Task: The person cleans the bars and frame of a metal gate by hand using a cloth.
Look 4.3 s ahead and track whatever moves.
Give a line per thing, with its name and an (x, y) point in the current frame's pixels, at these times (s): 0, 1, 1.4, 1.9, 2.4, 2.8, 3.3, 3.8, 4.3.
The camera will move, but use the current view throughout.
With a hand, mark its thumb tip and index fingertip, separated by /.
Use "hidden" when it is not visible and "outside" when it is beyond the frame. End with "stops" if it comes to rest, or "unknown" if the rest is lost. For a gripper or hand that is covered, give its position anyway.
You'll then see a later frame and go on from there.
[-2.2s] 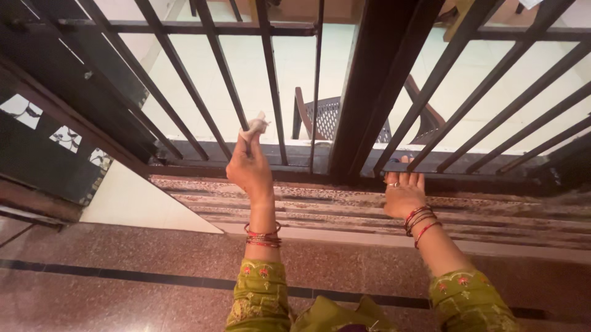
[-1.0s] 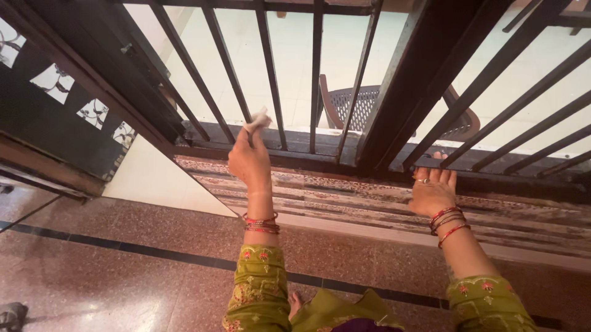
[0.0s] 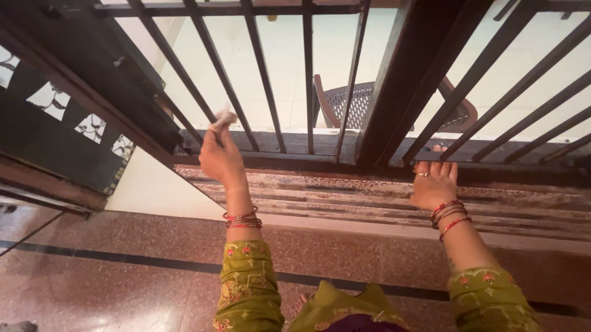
small off-white cloth: (223, 121) (192, 125) (154, 142) (175, 135) (192, 143) (243, 144) (279, 148) (319, 147) (333, 121)
left hand: (224, 124)/(227, 124) (196, 128)/(195, 125) (162, 142)/(162, 136) (176, 138)/(177, 133) (207, 154)/(200, 148) (252, 155)/(250, 147) (293, 160)/(285, 148) (328, 154)/(323, 157) (343, 132)/(340, 125)
right hand: (413, 191)/(429, 151) (412, 198)/(430, 152) (413, 195)/(430, 150) (411, 198)/(433, 154) (412, 198)/(431, 153) (410, 200)/(430, 152) (410, 195)/(428, 149) (401, 180)/(424, 147) (404, 186)/(424, 149)

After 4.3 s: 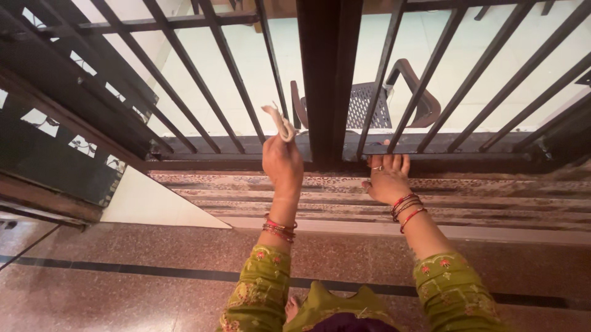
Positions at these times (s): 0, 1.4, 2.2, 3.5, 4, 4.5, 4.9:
small off-white cloth: (282, 124) (283, 108) (291, 138) stops
yellow-green patterned cloth: hidden (371, 165) (368, 162) (429, 98) (401, 124) (471, 86) (444, 113)
left hand: (291, 134)/(289, 127) (284, 122)/(279, 105) (293, 149)/(299, 142) (291, 153)/(298, 146) stops
right hand: (363, 183)/(379, 147) (367, 188)/(379, 151) (381, 171)/(374, 157) (416, 105)/(435, 88) (392, 133)/(402, 120) (455, 98)/(473, 83) (438, 115)/(449, 108)

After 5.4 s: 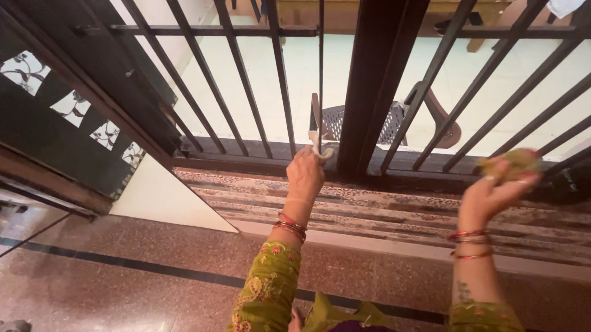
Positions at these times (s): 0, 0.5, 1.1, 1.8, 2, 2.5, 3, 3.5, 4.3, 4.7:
yellow-green patterned cloth: (513, 162) (509, 148) outside (532, 165) outside (556, 162) (534, 173) (501, 182) (466, 176) (447, 180)
right hand: (503, 161)/(528, 153) (499, 148)/(515, 141) (577, 137)/outside (524, 166)/(545, 157) outside (547, 171)/(578, 165) (521, 179)/(545, 169) (494, 191)/(509, 177) (467, 182)/(473, 170) (449, 185)/(453, 173)

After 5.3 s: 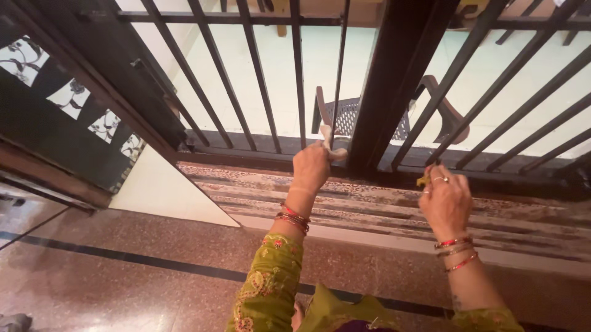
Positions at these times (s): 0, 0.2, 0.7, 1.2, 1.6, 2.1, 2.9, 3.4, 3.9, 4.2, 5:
yellow-green patterned cloth: (427, 176) (407, 169) (415, 177) (440, 185) (527, 189) outside outside (583, 166) (583, 142) (544, 162) (507, 155)
right hand: (427, 181)/(428, 170) (414, 177)/(415, 158) (421, 178)/(422, 165) (449, 184)/(443, 170) (533, 193)/(536, 177) outside outside (577, 170)/outside (565, 149)/outside (532, 166)/(549, 156) (492, 156)/(502, 150)

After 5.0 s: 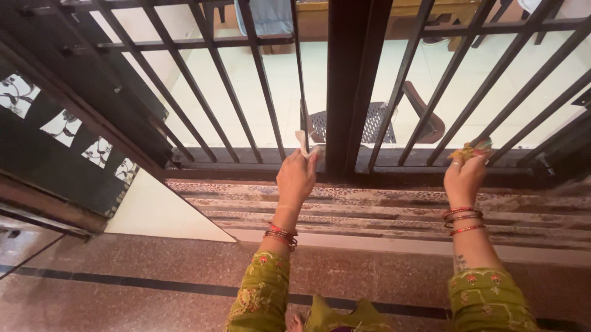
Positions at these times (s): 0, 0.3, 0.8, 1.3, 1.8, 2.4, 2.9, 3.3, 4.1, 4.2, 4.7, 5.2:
small off-white cloth: (306, 147) (308, 139) (315, 115) (309, 129) (301, 129) (310, 154) (313, 136) (368, 157) (371, 170) (372, 161) (391, 136) (403, 139)
yellow-green patterned cloth: (472, 152) (476, 161) (458, 130) (442, 154) (424, 124) (433, 183) (388, 177) (394, 181) (441, 180) (457, 173) (489, 127) (534, 160)
left hand: (315, 155)/(307, 159) (308, 153)/(294, 135) (321, 127)/(296, 104) (313, 137)/(305, 122) (295, 137)/(288, 132) (303, 153)/(301, 151) (313, 142)/(301, 128) (359, 167)/(361, 155) (373, 178)/(366, 174) (367, 164)/(365, 155) (385, 143)/(378, 123) (398, 154)/(401, 144)
right hand: (458, 154)/(467, 147) (462, 161)/(484, 153) (443, 131)/(459, 121) (431, 158)/(439, 154) (412, 126)/(427, 111) (416, 182)/(439, 176) (393, 182)/(392, 175) (403, 186)/(393, 168) (447, 184)/(444, 173) (459, 183)/(458, 171) (480, 132)/(503, 116) (511, 158)/(547, 156)

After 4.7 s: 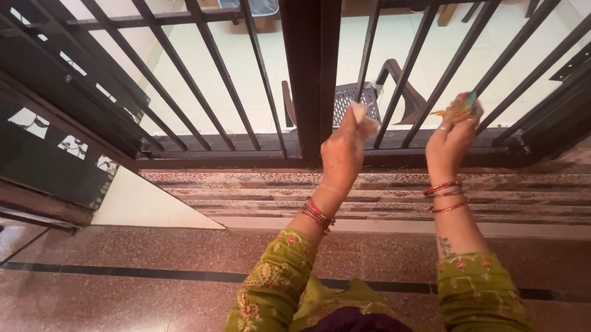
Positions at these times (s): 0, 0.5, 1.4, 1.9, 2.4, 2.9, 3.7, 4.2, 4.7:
small off-white cloth: (363, 120) (373, 122) (362, 138) (364, 139) (355, 137) (356, 137) (370, 134) stops
yellow-green patterned cloth: (461, 107) (505, 139) (527, 120) (511, 103) (516, 142) (516, 121) (551, 129) (511, 153) (445, 155)
left hand: (357, 127)/(349, 106) (369, 138)/(371, 128) (368, 153)/(367, 152) (369, 153)/(368, 153) (363, 151)/(362, 151) (363, 151)/(364, 153) (373, 146)/(375, 149) (370, 148)/(371, 150) (370, 148)/(368, 148)
right hand: (452, 113)/(474, 95) (483, 138)/(518, 135) (501, 119)/(556, 113) (491, 110)/(519, 101) (493, 145)/(532, 143) (497, 127)/(529, 119) (536, 129)/(557, 120) (496, 154)/(507, 147) (384, 159)/(385, 139)

